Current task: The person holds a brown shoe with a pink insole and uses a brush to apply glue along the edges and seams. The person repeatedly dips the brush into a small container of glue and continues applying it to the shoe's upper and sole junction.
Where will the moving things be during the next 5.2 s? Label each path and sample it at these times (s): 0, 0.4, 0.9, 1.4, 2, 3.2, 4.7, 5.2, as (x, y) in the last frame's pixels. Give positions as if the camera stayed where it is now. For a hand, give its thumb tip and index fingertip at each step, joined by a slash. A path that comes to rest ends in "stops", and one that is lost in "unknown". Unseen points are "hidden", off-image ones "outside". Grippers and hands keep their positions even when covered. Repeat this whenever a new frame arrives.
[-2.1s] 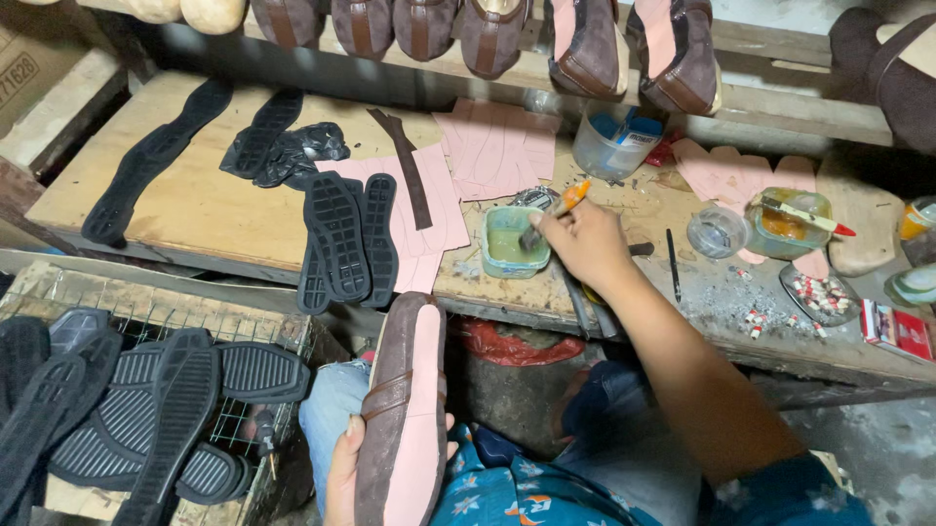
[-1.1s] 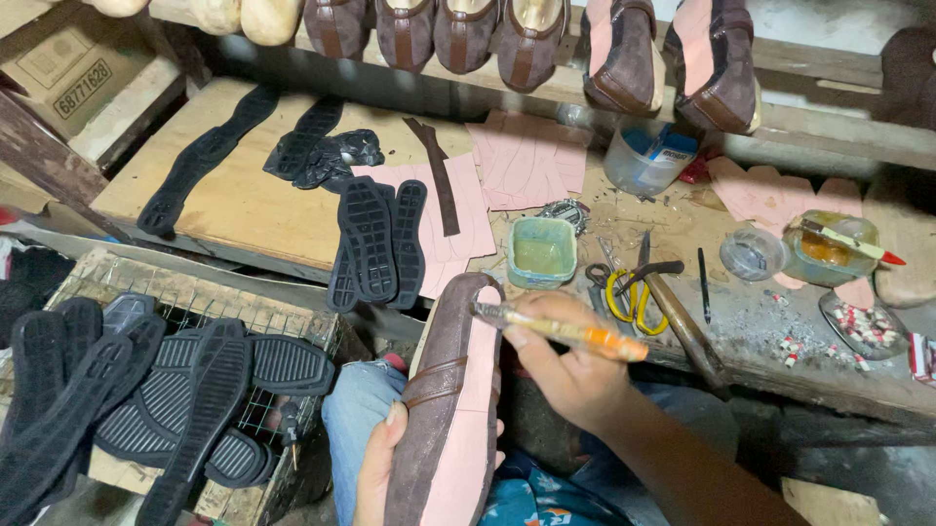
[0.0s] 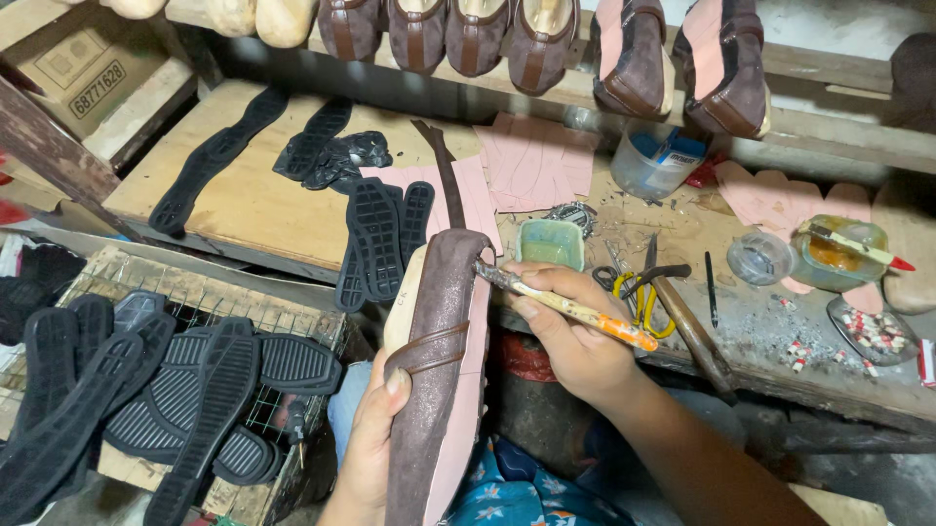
brown shoe with pink insole: (437, 377) (436, 377) (434, 375) (431, 375) (434, 374) (464, 323) (537, 334) (540, 343)
glue brush with orange-tipped handle: (566, 305) (574, 317) (573, 331) (571, 348) (573, 340) (603, 317) (693, 333) (693, 364)
left hand: (397, 367)/(436, 329) (402, 375)/(425, 331) (402, 376)/(419, 329) (398, 379)/(415, 327) (405, 377)/(417, 330) (436, 316)/(449, 275) (507, 310)/(534, 278) (498, 317)/(552, 315)
right hand: (528, 307)/(530, 283) (533, 318)/(536, 291) (530, 327)/(536, 301) (523, 347)/(530, 319) (529, 352)/(528, 329) (557, 312)/(567, 287) (626, 322)/(635, 294) (622, 341)/(638, 311)

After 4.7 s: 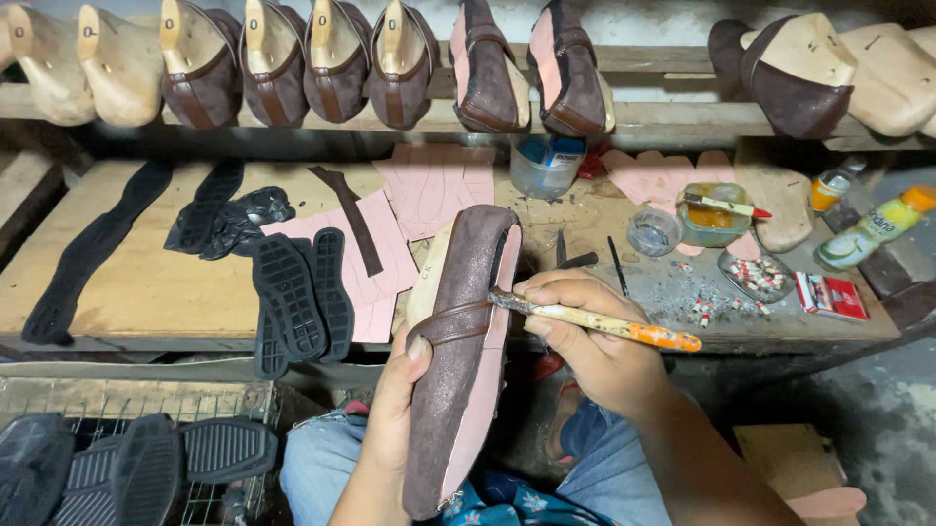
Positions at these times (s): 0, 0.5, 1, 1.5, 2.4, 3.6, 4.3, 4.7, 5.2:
brown shoe with pink insole: (458, 355) (464, 363) (463, 368) (461, 371) (462, 381) (447, 381) (389, 371) (389, 373) (422, 379)
glue brush with orange-tipped handle: (594, 320) (595, 350) (580, 376) (589, 355) (596, 346) (571, 389) (476, 257) (514, 248) (553, 315)
left hand: (421, 341)/(447, 301) (415, 349)/(472, 332) (418, 357)/(459, 339) (415, 358)/(467, 342) (420, 373)/(452, 344) (405, 375)/(437, 347) (332, 373)/(402, 336) (335, 377)/(400, 339) (374, 392)/(437, 357)
right hand: (536, 323)/(536, 296) (532, 343)/(536, 313) (519, 364)/(522, 335) (526, 352)/(530, 323) (535, 363)/(533, 336) (517, 402)/(508, 377) (469, 271)/(475, 256) (500, 258)/(499, 254) (531, 335)/(528, 313)

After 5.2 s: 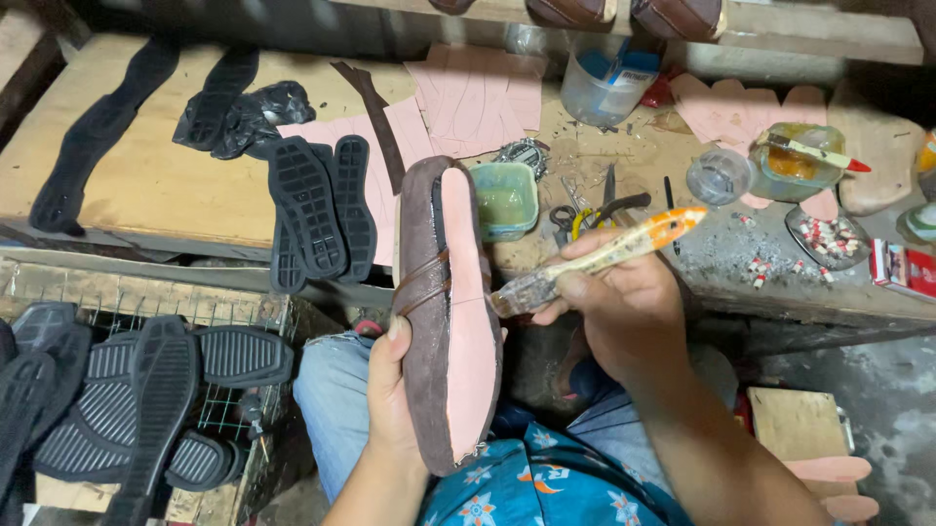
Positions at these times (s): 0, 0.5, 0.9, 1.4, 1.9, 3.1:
brown shoe with pink insole: (448, 313) (463, 318) (462, 321) (463, 323) stops
glue brush with orange-tipped handle: (600, 260) (596, 350) (590, 356) (582, 399) (589, 383) (607, 384)
left hand: (396, 321)/(464, 291) (415, 345)/(480, 312) (424, 350)/(458, 304) (434, 349)/(455, 302) stops
right hand: (572, 279)/(571, 254) (533, 359)/(551, 334) (530, 361)/(541, 334) (522, 390)/(535, 363) (533, 373)/(543, 347) (537, 382)/(542, 346)

